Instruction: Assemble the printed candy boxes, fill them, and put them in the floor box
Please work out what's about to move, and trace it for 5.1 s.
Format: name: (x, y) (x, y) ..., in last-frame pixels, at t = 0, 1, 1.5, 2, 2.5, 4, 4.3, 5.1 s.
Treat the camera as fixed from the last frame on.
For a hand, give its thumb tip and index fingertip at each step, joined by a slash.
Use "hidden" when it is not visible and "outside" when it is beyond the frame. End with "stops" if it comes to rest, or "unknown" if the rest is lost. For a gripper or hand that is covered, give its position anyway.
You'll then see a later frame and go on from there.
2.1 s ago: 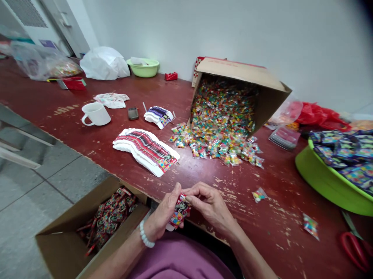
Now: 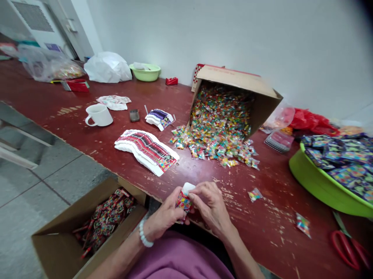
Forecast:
red printed candy box: (185, 203) (180, 210) (179, 212) (178, 213) (177, 211) hidden hidden hidden
red printed candy box: hidden hidden hidden hidden (167, 163) (166, 162) (162, 176) (174, 199)
left hand: (187, 217)/(193, 198) (184, 190)/(187, 195) (184, 190)/(187, 195) (182, 190)/(188, 197) (178, 186)/(191, 188) (118, 191)/(119, 188) (141, 177)/(144, 171) (184, 200)/(185, 208)
right hand: (191, 195)/(190, 198) (190, 194)/(189, 196) (190, 200)/(188, 192) (188, 199)/(187, 195) (183, 198)/(183, 200) (169, 160)/(176, 157) (176, 163)/(179, 167) (180, 194)/(176, 194)

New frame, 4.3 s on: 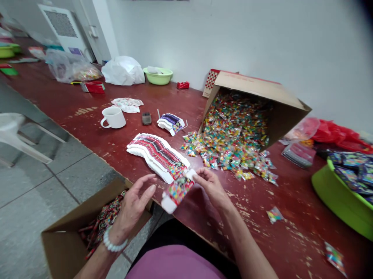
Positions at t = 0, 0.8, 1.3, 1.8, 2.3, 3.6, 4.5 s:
red printed candy box: (180, 188) (196, 220) (200, 216) (199, 229) (195, 227) (187, 228) (156, 241)
left hand: (156, 188)/(158, 180) (203, 218)/(203, 227) (196, 211)/(190, 191) (198, 210)/(196, 209) (190, 196)/(202, 201) (191, 198)/(198, 195) (158, 250)/(161, 240)
right hand: (192, 173)/(194, 177) (199, 211)/(193, 209) (204, 203)/(205, 197) (202, 209)/(202, 203) (201, 208)/(200, 213) (194, 210)/(190, 212) (238, 161)/(235, 159)

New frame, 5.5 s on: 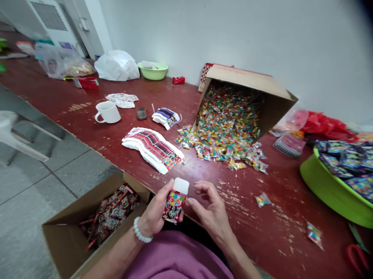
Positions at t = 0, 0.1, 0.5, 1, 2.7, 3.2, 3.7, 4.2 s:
red printed candy box: hidden hidden hidden (171, 159) (171, 160) (171, 177) (173, 200) (181, 188)
left hand: (175, 182)/(186, 192) (177, 182)/(185, 186) (179, 185)/(183, 180) (179, 183)/(189, 183) unknown
right hand: (190, 198)/(193, 190) (189, 198)/(189, 193) (186, 198)/(185, 198) (186, 198)/(185, 199) (174, 160)/(182, 152) (183, 164)/(186, 166) (186, 182)/(183, 175) (186, 185)/(185, 184)

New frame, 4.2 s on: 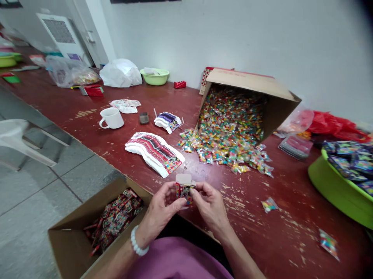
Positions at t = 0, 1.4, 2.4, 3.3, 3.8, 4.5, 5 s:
red printed candy box: (184, 194) (180, 209) (180, 205) (174, 197) (184, 198) (191, 211) (183, 209)
clear packet of yellow-orange candy: hidden (236, 167) (236, 167) (236, 167) (203, 194) hidden hidden
left hand: (186, 199)/(183, 188) (179, 187)/(191, 190) (183, 188)/(190, 186) (178, 190)/(175, 183) (186, 202)/(178, 192) (196, 220)/(199, 208) (184, 189)/(189, 192)
right hand: (190, 190)/(189, 189) (188, 194)/(189, 198) (187, 194)/(186, 199) (238, 169)/(236, 166) (206, 197)/(205, 194) (200, 202)/(198, 200) (197, 202)/(197, 198)

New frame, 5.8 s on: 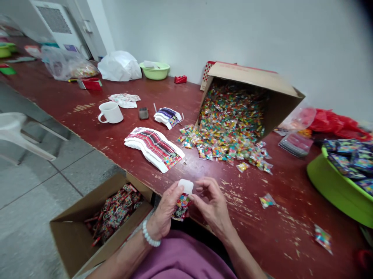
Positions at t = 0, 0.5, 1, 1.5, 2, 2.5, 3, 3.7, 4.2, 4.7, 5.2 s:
red printed candy box: (181, 205) (181, 207) (185, 207) (179, 209) (131, 195) hidden hidden hidden hidden hidden hidden
red printed candy box: hidden hidden hidden (171, 160) (171, 160) (171, 159) (173, 203) (189, 192) (185, 208) (180, 209) (185, 208)
left hand: (186, 186)/(190, 183) (181, 182)/(193, 183) (182, 182)/(196, 184) (182, 186)/(190, 184) (130, 188)/(137, 185) (137, 184)/(139, 178) (174, 206)/(193, 206) (192, 197)/(186, 182) (187, 193)/(188, 192) (182, 185)/(195, 191) (184, 187)/(199, 192)
right hand: (192, 195)/(195, 186) (192, 196)/(189, 194) (190, 191)/(191, 197) (176, 223)/(181, 192) (166, 180)/(174, 159) (175, 157)/(183, 155) (186, 180)/(189, 182) (195, 186)/(194, 185) (194, 189)/(195, 191) (191, 193)/(188, 197) (191, 190)/(191, 193)

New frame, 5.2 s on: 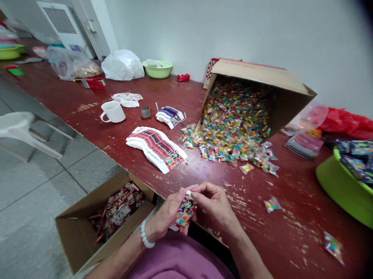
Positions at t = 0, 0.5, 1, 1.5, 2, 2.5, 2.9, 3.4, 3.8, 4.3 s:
red printed candy box: (185, 212) (186, 204) (172, 200) (181, 196) (181, 198) (187, 204) (189, 209) (182, 209) (183, 212) (183, 214)
clear packet of mostly yellow candy: (247, 167) (247, 167) (247, 168) (203, 192) (201, 192) (202, 199) hidden hidden hidden hidden
left hand: (184, 189)/(200, 194) (192, 191)/(194, 185) (180, 193)/(179, 183) (182, 196)/(179, 185) (182, 200)/(176, 192) (191, 211)/(191, 195) (199, 212)/(201, 195) (185, 188)/(196, 196) (186, 189)/(196, 195) (184, 185)/(200, 193)
right hand: (192, 193)/(191, 196) (200, 194)/(196, 188) (244, 169)/(244, 169) (210, 190)/(204, 188) (208, 193)/(208, 196) (206, 198)/(201, 199) (200, 196)/(194, 192) (194, 201)/(192, 202) (195, 199)/(194, 200) (191, 199)/(192, 202)

